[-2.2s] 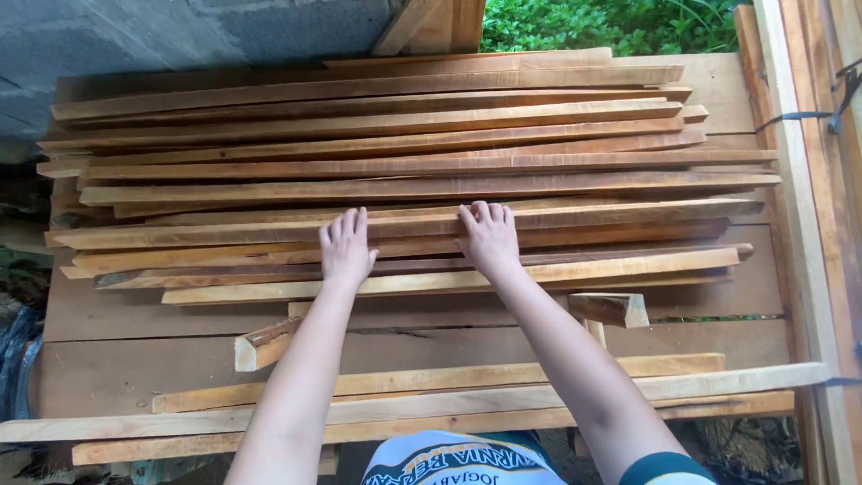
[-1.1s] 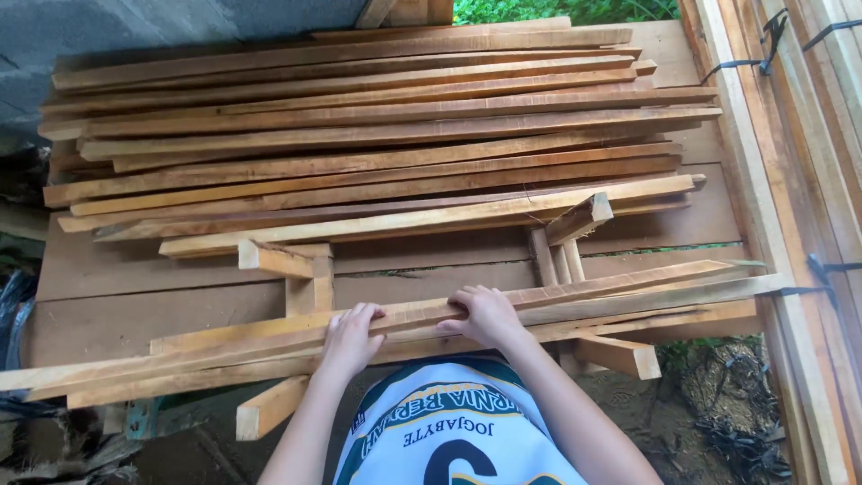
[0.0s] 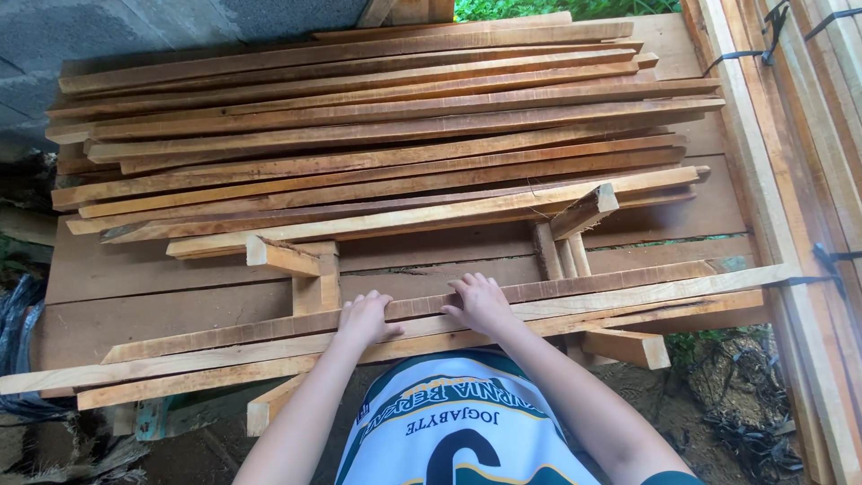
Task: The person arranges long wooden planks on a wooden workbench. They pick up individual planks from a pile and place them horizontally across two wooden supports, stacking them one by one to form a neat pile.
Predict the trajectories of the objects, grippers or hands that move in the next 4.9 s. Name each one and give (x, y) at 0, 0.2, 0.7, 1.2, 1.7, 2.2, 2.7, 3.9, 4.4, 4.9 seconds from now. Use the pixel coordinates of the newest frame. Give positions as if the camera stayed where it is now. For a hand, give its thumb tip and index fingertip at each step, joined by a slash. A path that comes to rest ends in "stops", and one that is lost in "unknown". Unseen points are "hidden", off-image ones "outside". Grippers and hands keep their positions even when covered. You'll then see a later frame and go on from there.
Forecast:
brown-edged plank with angled tip: (415, 307) (414, 307) (423, 306) (424, 304) (425, 303) (436, 300) (434, 300) (427, 301) (428, 309) (425, 295)
left hand: (401, 330)/(390, 303) (401, 329)/(392, 304) (400, 330)/(394, 303) (403, 326)/(399, 298) (410, 356)/(396, 296) (403, 357)/(397, 297) stops
right hand: (448, 308)/(452, 291) (443, 313)/(449, 294) (449, 312)/(452, 295) (435, 310)/(437, 295) (430, 305)/(443, 290) (406, 283)/(446, 295) (413, 282)/(446, 298) (421, 331)/(435, 289) (423, 333)/(435, 289) (424, 308)/(435, 286)

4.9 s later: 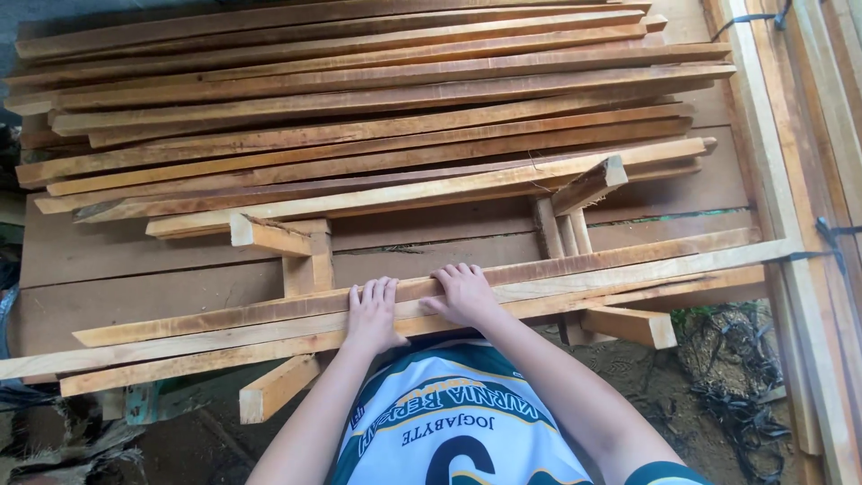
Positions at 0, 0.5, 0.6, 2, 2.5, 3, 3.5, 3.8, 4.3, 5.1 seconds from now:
thin reddish-orange plank: (397, 79) (397, 79) (397, 79) (434, 271) (437, 320) (442, 316) (439, 321) (440, 321) (432, 328) (432, 328)
left hand: (402, 342)/(393, 282) (410, 226)/(400, 223) (399, 191)/(387, 186) (394, 298)/(379, 275) (395, 346)/(385, 324) (392, 347)/(387, 323) (392, 350)/(388, 323) (399, 347)/(388, 320) (405, 339)/(390, 323) (389, 351)/(383, 323)
right hand: (423, 301)/(434, 278) (432, 156)/(438, 130) (427, 132)/(436, 96) (489, 282)/(498, 261) (470, 334)/(480, 310) (483, 333)/(477, 304) (487, 334)/(486, 307) (484, 333)/(488, 309) (469, 336)/(471, 309) (468, 338)/(463, 313)

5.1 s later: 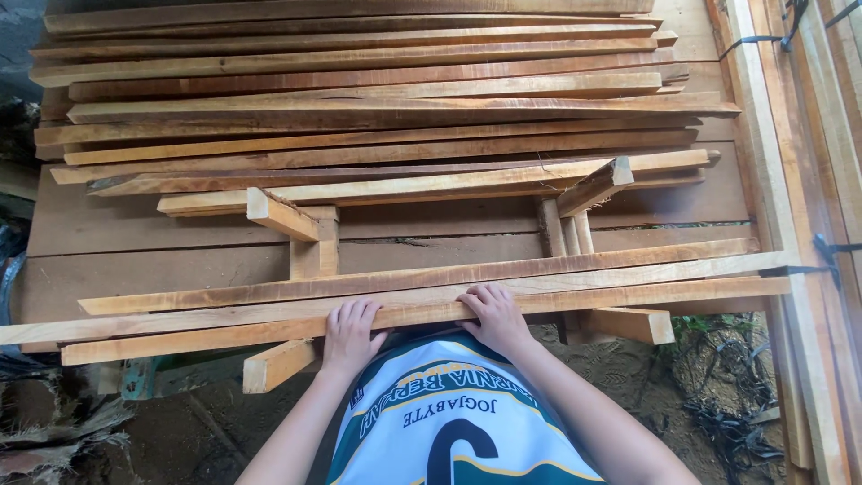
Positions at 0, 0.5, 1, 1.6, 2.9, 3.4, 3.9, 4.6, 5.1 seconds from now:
thin reddish-orange plank: (428, 311) (431, 300) (431, 274) (433, 249) (427, 255) stops
long tapered tan and brown plank: (407, 112) (407, 112) (407, 112) (407, 112) (431, 144) (424, 305) (428, 318) stops
left hand: (384, 335)/(379, 307) (384, 312)/(383, 296) (385, 296)/(380, 272) (388, 254)/(385, 243) (366, 166)/(364, 128) (381, 321)/(379, 296) (384, 338)/(379, 314) (385, 340)/(378, 324) (386, 337)/(386, 314)
right hand: (462, 325)/(460, 299) (463, 296)/(464, 286) (472, 285)/(469, 264) (472, 257)/(472, 247) (498, 157)/(493, 118) (481, 313)/(476, 288) (477, 328)/(476, 305) (474, 329)/(478, 312) (463, 328)/(461, 305)

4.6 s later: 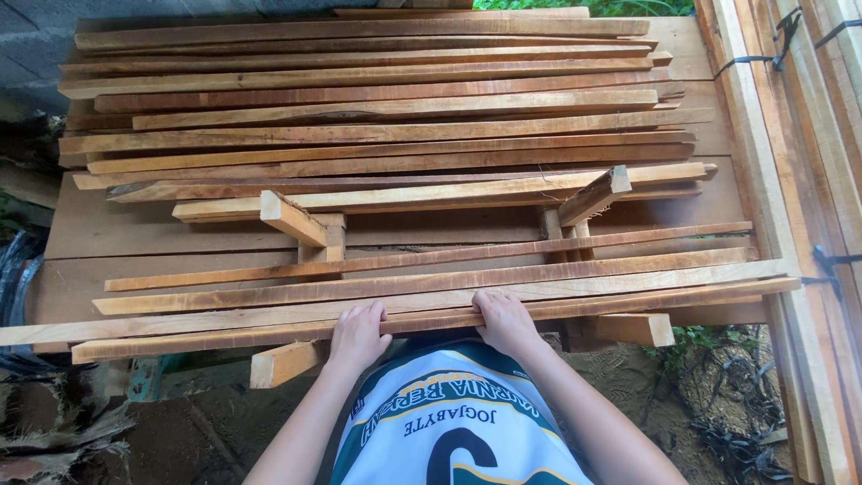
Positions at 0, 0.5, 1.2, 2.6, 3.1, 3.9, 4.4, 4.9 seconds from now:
long tapered tan and brown plank: (434, 319) (430, 316) (430, 316) (427, 252) (426, 228) (429, 220) stops
left hand: (387, 338)/(380, 322) (388, 336)/(388, 312) (388, 335)/(388, 315) (390, 240)/(381, 259) (388, 222)/(384, 233) (367, 122)/(347, 102) (346, 95)/(335, 90) (318, 76)/(314, 69)
right hand: (475, 328)/(478, 311) (464, 327)/(462, 303) (466, 328)/(463, 305) (456, 253)/(473, 251) (460, 235)/(475, 238) (440, 114)/(453, 95) (428, 81)/(447, 69) (425, 81)/(437, 70)

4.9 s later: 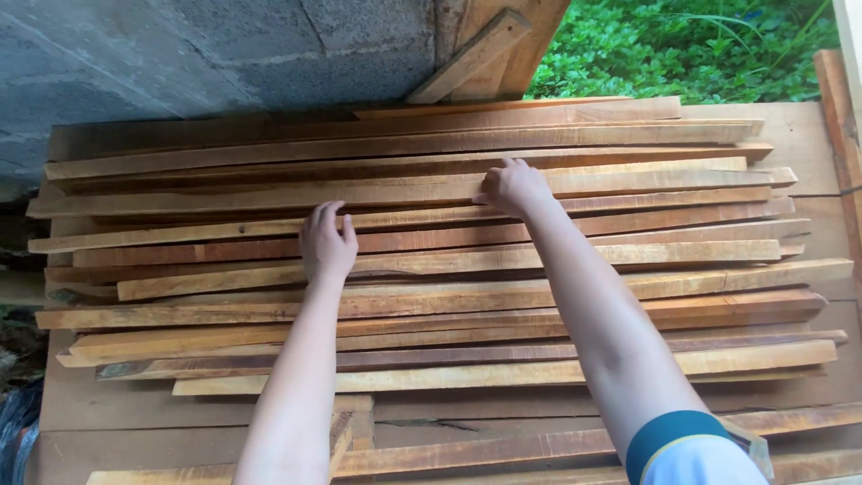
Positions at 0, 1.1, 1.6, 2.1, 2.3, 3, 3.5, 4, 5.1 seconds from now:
wide tan plank: (415, 190) (445, 274) stops
slim yellowish plank: (401, 218) (401, 218) (400, 241) (405, 252) (398, 250) (402, 234) stops
shorter pale yellow plank: (505, 373) (505, 373) (505, 373) (505, 373) (505, 373) (505, 373) (505, 373) (496, 362) outside
left hand: (347, 218)/(342, 205) (373, 249)/(347, 218) (371, 256)/(358, 229) (385, 265)/(362, 243) (386, 260)/(358, 233) (395, 257)/(359, 235) (445, 373)/(415, 334) (423, 372)/(422, 350) outside
right hand: (476, 202)/(491, 182) (506, 232)/(524, 204) (499, 253)/(509, 221) (499, 249)/(525, 242) (500, 244)/(514, 227) (505, 261)/(525, 228) (493, 368)/(513, 312) (523, 370)/(529, 349) outside

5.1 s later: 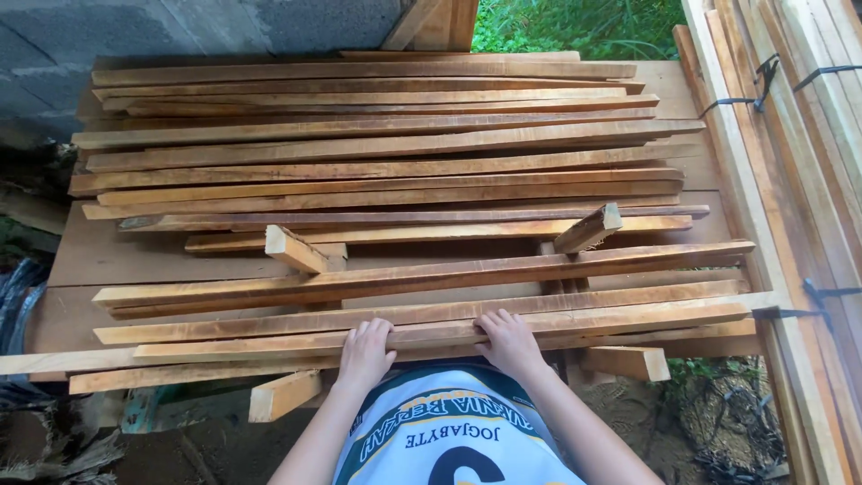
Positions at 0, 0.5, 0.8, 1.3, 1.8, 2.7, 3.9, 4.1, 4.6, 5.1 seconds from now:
left hand: (391, 354)/(390, 334) (403, 367)/(391, 339) (401, 361)/(397, 338) (399, 363)/(395, 340) (402, 363)/(397, 339) (404, 370)/(397, 333) (393, 363)/(394, 342) (393, 363)/(394, 342) (392, 365)/(393, 342) (401, 300)/(389, 274)
right hand: (478, 347)/(478, 325) (468, 362)/(475, 333) (474, 354)/(472, 332) (474, 358)/(475, 331) (461, 360)/(464, 334) (459, 358)/(460, 334) (467, 357)/(465, 334) (467, 358)/(465, 334) (464, 357)/(462, 334) (457, 294)/(464, 268)

